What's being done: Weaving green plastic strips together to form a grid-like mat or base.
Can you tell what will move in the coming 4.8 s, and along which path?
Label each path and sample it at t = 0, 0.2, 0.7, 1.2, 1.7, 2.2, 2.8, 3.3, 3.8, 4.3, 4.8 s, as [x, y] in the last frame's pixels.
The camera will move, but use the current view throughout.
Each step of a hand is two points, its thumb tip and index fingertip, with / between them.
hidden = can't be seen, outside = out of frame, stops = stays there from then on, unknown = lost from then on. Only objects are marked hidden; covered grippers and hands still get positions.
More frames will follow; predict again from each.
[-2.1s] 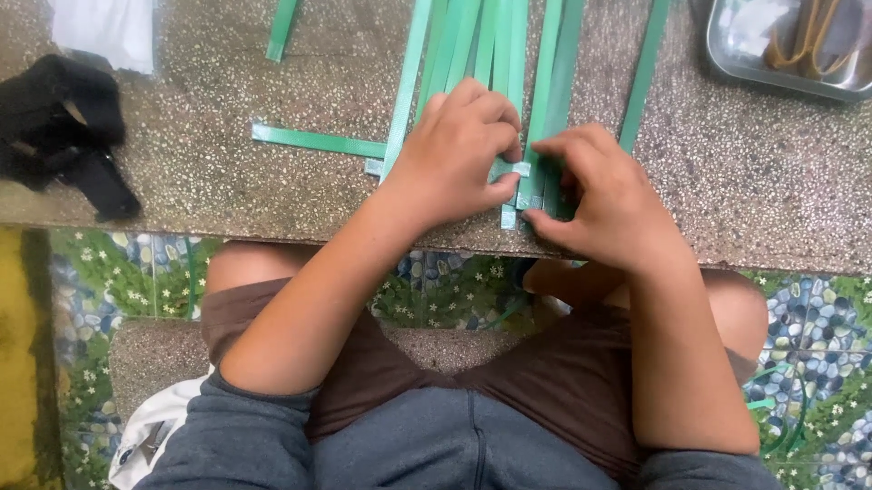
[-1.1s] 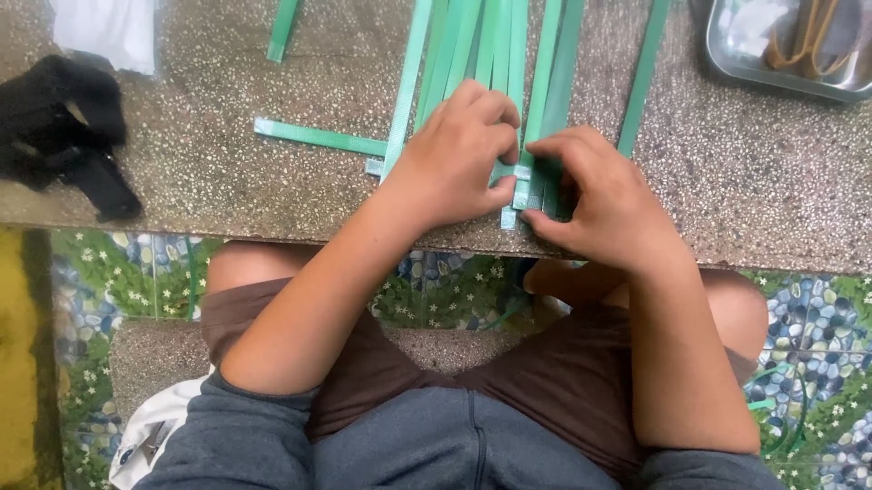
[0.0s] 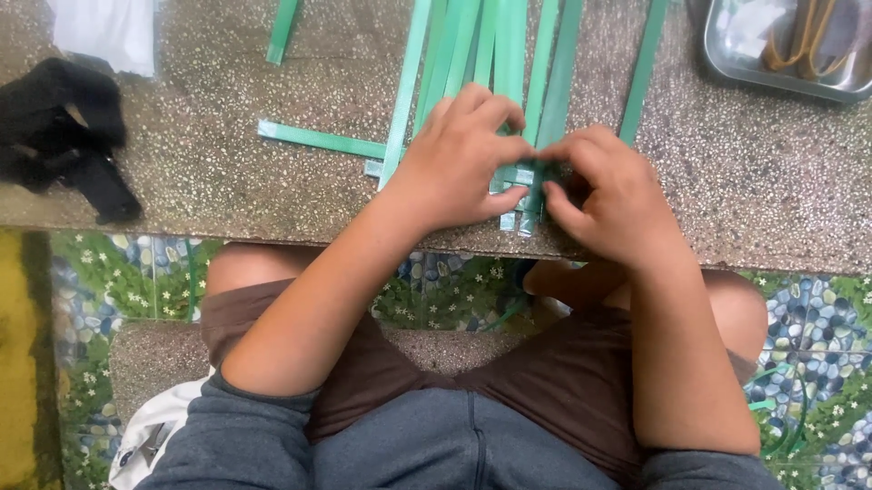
left hand: [526, 194]/[525, 158] [525, 188]/[520, 159] [419, 119]/[433, 71] [374, 175]/[385, 110] [378, 175]/[392, 105] [384, 175]/[395, 108] [399, 162]/[396, 103] [515, 188]/[511, 160] [512, 173]/[512, 169] [512, 180]/[510, 165] [510, 176]/[504, 168]
right hand: [551, 187]/[543, 159] [546, 186]/[544, 158] [542, 185]/[538, 159] [533, 189]/[537, 147] [523, 192]/[528, 145] [507, 191]/[519, 146] [507, 189]/[521, 140] [543, 189]/[544, 158] [548, 190]/[547, 164] [547, 182]/[548, 151] [554, 170]/[555, 139]

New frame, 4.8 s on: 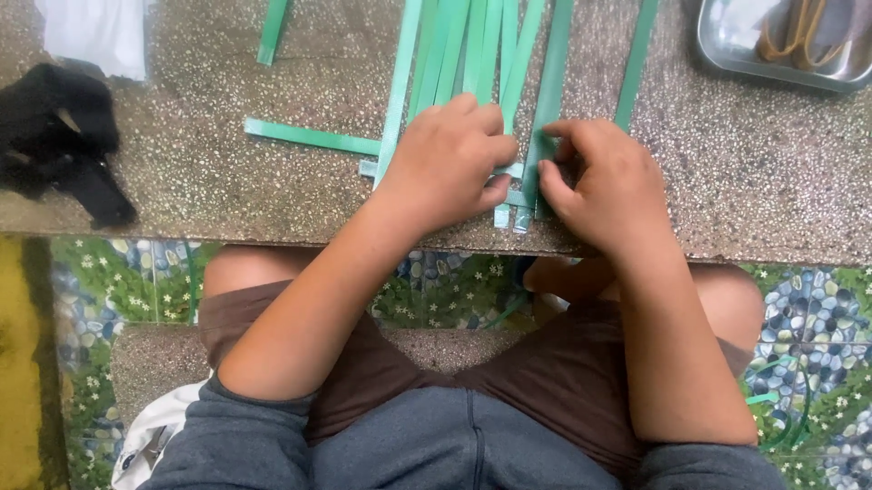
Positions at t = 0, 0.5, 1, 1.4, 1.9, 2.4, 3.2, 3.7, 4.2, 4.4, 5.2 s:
short green plastic strip: [384, 148] [385, 147] [384, 147] [385, 146] [385, 146] [388, 147] [395, 150] [401, 152] [405, 152] [409, 156] [415, 154]
left hand: [503, 173]/[496, 164] [500, 172]/[497, 164] [506, 174]/[489, 162] [506, 175]/[491, 161] [507, 173]/[493, 162] [510, 173]/[494, 162] [512, 180]/[501, 165] [521, 175]/[506, 165] [522, 178]/[509, 164] [526, 178]/[514, 163] [519, 176]/[509, 166]
right hand: [548, 165]/[547, 134] [553, 147]/[553, 121] [537, 108]/[568, 77] [538, 104]/[572, 67] [544, 99]/[559, 82] [551, 94]/[564, 92] [556, 138]/[561, 92] [565, 178]/[562, 144] [565, 177]/[563, 143] [564, 178]/[564, 144] [569, 171]/[559, 132]

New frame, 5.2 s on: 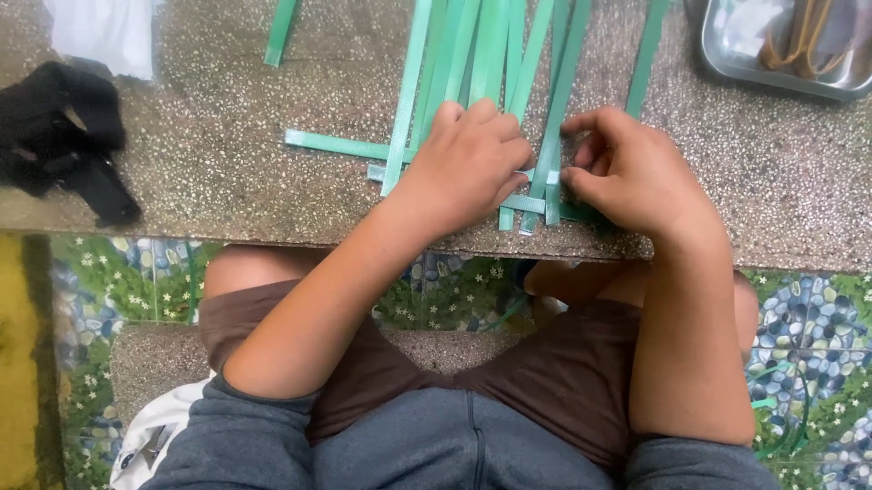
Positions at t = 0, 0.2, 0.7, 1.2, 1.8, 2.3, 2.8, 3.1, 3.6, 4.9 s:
short green plastic strip: [421, 157] [420, 157] [420, 155] [434, 151] [447, 152] [447, 150] [448, 152] [457, 151] [463, 153] [479, 155]
long dark green plastic strip: [557, 76] [558, 77] [558, 76] [562, 77] [563, 77] [567, 73] [570, 70] stops
left hand: [524, 180]/[514, 169] [503, 153]/[507, 126] [338, 111]/[298, 102] [348, 140]/[325, 109] [493, 225]/[504, 184] [496, 221]/[502, 211] [391, 153]/[330, 85] [390, 162]/[353, 120] [386, 167]/[380, 132] [387, 174]/[386, 136]
right hand: [574, 175]/[564, 137] [567, 174]/[565, 137] [563, 170]/[563, 138] [559, 183]/[563, 132] [565, 241]/[555, 143] [546, 230]/[550, 155] [550, 215]/[556, 153] [547, 216]/[552, 149] [547, 218]/[549, 157] [568, 225]/[571, 161]

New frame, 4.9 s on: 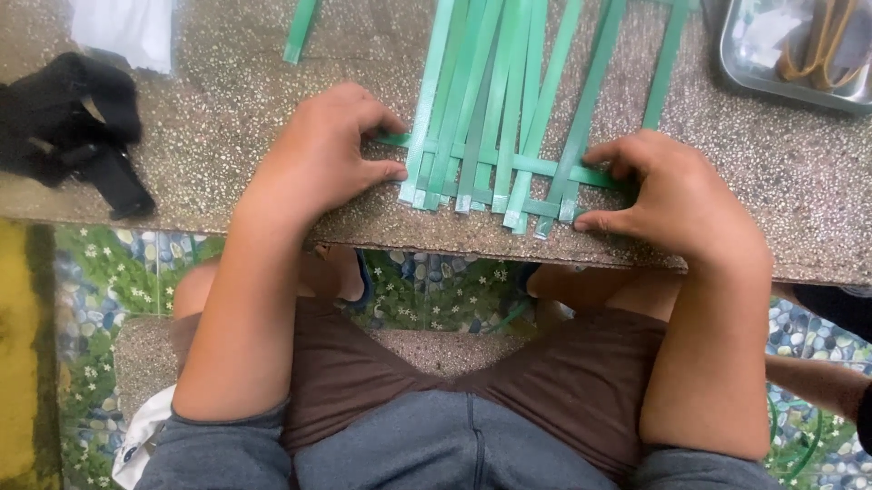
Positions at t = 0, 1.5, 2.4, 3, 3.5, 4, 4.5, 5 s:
short green plastic strip: [495, 158] [501, 171] [504, 168] [507, 170] stops
left hand: [404, 175]/[403, 136] [396, 181]/[405, 155] [399, 182]/[411, 155] [394, 187]/[404, 150] [392, 182]/[401, 155] [392, 182]/[401, 154] [393, 187]/[402, 154] [497, 208]/[517, 170]
right hand: [581, 230]/[586, 167] [586, 214]/[592, 185] [587, 214]/[593, 185] [588, 219]/[593, 180] [587, 217]/[591, 184] [591, 216]/[594, 184] [590, 217]/[593, 182] [594, 171]/[592, 136]

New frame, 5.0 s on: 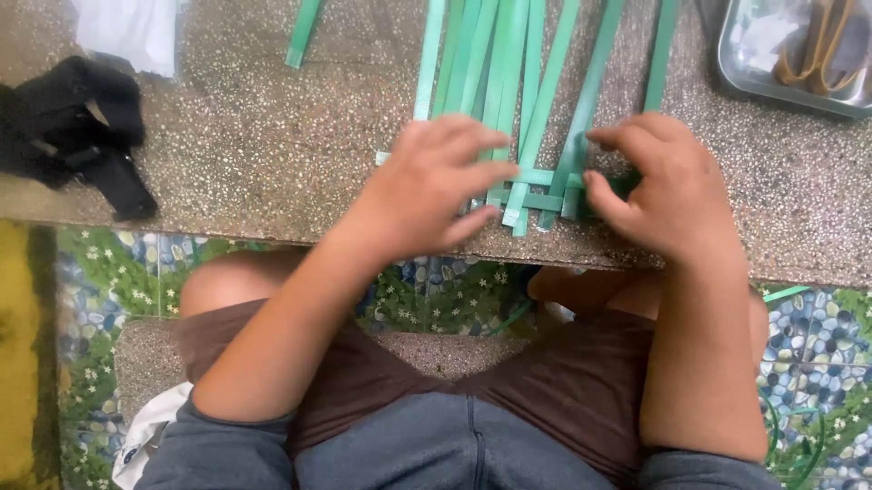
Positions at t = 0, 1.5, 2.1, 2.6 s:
left hand: [496, 210]/[516, 172] [536, 205]/[524, 125] [518, 185]/[514, 94] [432, 137]/[413, 79]
right hand: [592, 173]/[591, 138] [543, 135]/[559, 111] [555, 135]/[570, 107] [576, 172]/[591, 136]

